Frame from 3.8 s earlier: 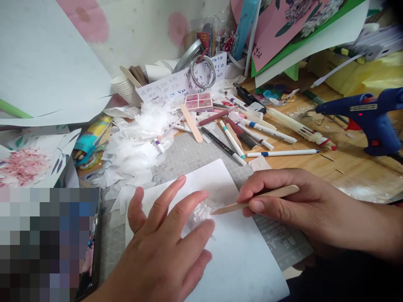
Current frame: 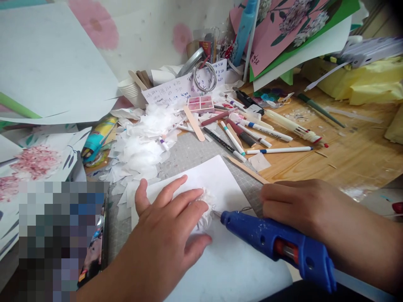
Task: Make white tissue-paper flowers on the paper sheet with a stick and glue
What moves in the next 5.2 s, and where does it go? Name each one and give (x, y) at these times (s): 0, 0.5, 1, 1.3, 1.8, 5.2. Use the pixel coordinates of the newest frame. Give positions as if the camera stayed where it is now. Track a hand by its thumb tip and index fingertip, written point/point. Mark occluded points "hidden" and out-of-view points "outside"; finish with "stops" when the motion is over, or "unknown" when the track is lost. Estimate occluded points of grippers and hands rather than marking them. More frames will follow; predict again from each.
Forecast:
blue hot glue gun: (276, 243) (281, 257) (284, 250) (281, 238) (279, 232) (396, 114)
left hand: (200, 228)/(209, 216) (199, 226)/(209, 216) (200, 228)/(210, 216) (200, 227)/(209, 216) (199, 228)/(208, 217) (117, 184)/(130, 181)
right hand: (271, 233)/(278, 233) (271, 244)/(284, 246) (272, 233)/(292, 238) (278, 233)/(289, 230) (291, 234)/(294, 230) unknown

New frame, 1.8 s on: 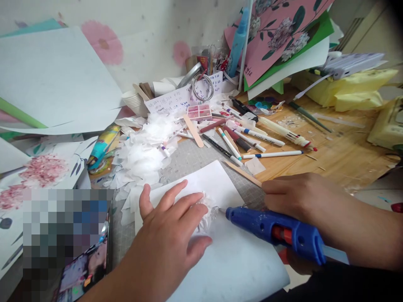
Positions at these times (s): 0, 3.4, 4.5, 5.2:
pointed wooden craft stick: (244, 174) hidden (268, 170) (310, 211)
blue hot glue gun: (274, 230) (353, 123) stops
left hand: (200, 230)/(209, 219) (124, 189)/(135, 186) (138, 191)/(151, 182) (211, 273)/(232, 275)

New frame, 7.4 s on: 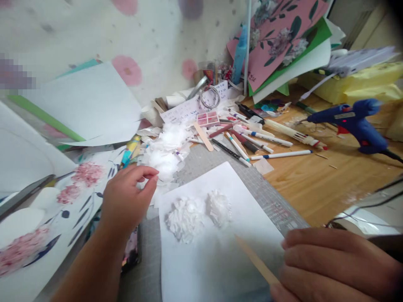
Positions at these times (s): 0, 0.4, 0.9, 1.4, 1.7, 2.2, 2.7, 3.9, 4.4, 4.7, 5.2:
pointed wooden craft stick: hidden hidden hidden (284, 262) (274, 255) (271, 252) (298, 240) (299, 234) (301, 220) (302, 213) (304, 200)
small white tissue piece: hidden hidden (239, 247) (233, 226) (229, 216) (225, 217) (232, 219) (230, 220) hidden hidden hidden
small white tissue piece: hidden hidden hidden hidden hidden hidden hidden hidden hidden (161, 174) (199, 175)
left hand: (153, 177)/(155, 175) (161, 190)/(165, 184) (215, 238)/(219, 248) (220, 215)/(226, 220) (219, 214)/(224, 218) (220, 217)/(224, 216) (220, 222)/(230, 231) (219, 228)/(228, 235) (156, 193)/(164, 185) (159, 180)/(159, 172) (186, 176)/(188, 170)

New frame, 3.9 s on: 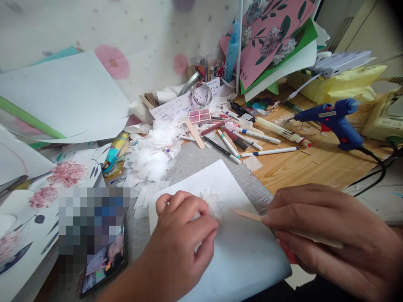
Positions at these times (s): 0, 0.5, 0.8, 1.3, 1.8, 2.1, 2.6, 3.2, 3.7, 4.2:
pointed wooden craft stick: (283, 227) (285, 214) (287, 207) (288, 194) (286, 193) (279, 192) (263, 188) (273, 187) (274, 185) (274, 193)
small white tissue piece: hidden hidden (149, 172) (188, 172) (205, 181) (205, 185) (191, 178) (195, 177) (197, 177) (227, 205)
left hand: (207, 226)/(216, 232) (142, 192)/(152, 184) (146, 179)/(146, 170) (174, 174)/(176, 168) (190, 180)/(202, 179) (190, 192)/(205, 179) (186, 178)/(192, 180) (183, 180)/(192, 180) (188, 171)/(191, 172) (216, 202)/(226, 212)

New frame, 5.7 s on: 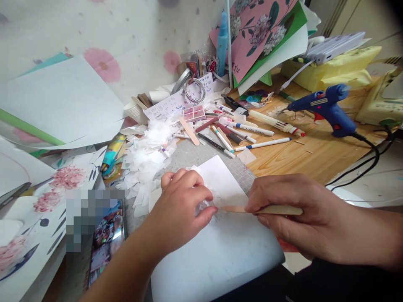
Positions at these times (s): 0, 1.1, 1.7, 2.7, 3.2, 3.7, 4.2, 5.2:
pointed wooden craft stick: (259, 210) (253, 197) (263, 197) (264, 200) (240, 151) (227, 156) (257, 169) (228, 177)
small white tissue piece: hidden hidden hidden hidden (189, 174) (192, 174) (220, 197) (217, 200)
left hand: (211, 205)/(210, 204) (210, 217)/(217, 224) (213, 219)/(220, 219) (203, 208)/(209, 214) (182, 179)/(183, 173) (185, 173)/(190, 175) (213, 191)/(218, 198) (211, 193)/(214, 199)
right hand: (266, 218)/(252, 223) (256, 203)/(247, 208) (263, 201)/(257, 209) (264, 202)/(259, 210) (233, 155)/(224, 159) (222, 159)/(217, 163) (255, 167)/(245, 174) (228, 169)/(233, 176)

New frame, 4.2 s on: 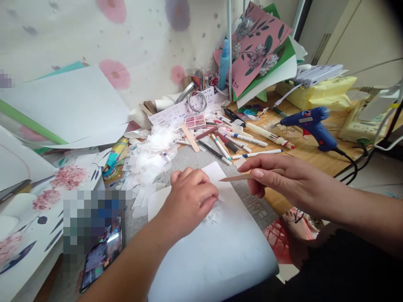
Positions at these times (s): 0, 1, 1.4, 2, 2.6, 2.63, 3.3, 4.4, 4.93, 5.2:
pointed wooden craft stick: (251, 175) (225, 182) (219, 174) (229, 174) (229, 170) (230, 170) (227, 176) (242, 161) (249, 174) (238, 183)
small white tissue piece: hidden hidden hidden hidden hidden hidden hidden (190, 178) (220, 205) (216, 206)
left hand: (211, 195)/(215, 202) (209, 197)/(212, 203) (208, 197)/(211, 204) (208, 197)/(211, 204) (210, 197)/(211, 204) (210, 197)/(211, 204) (206, 197)/(210, 204) (183, 176)/(187, 181) (207, 195)/(213, 205) (208, 198)/(213, 207)
right hand: (249, 173)/(240, 179) (225, 174)/(230, 181) (217, 167)/(220, 167) (224, 167)/(229, 170) (225, 162)/(230, 165) (226, 161)/(230, 164) (222, 168)/(226, 171) (241, 150)/(245, 160) (245, 163)/(251, 174) (236, 173)/(239, 183)

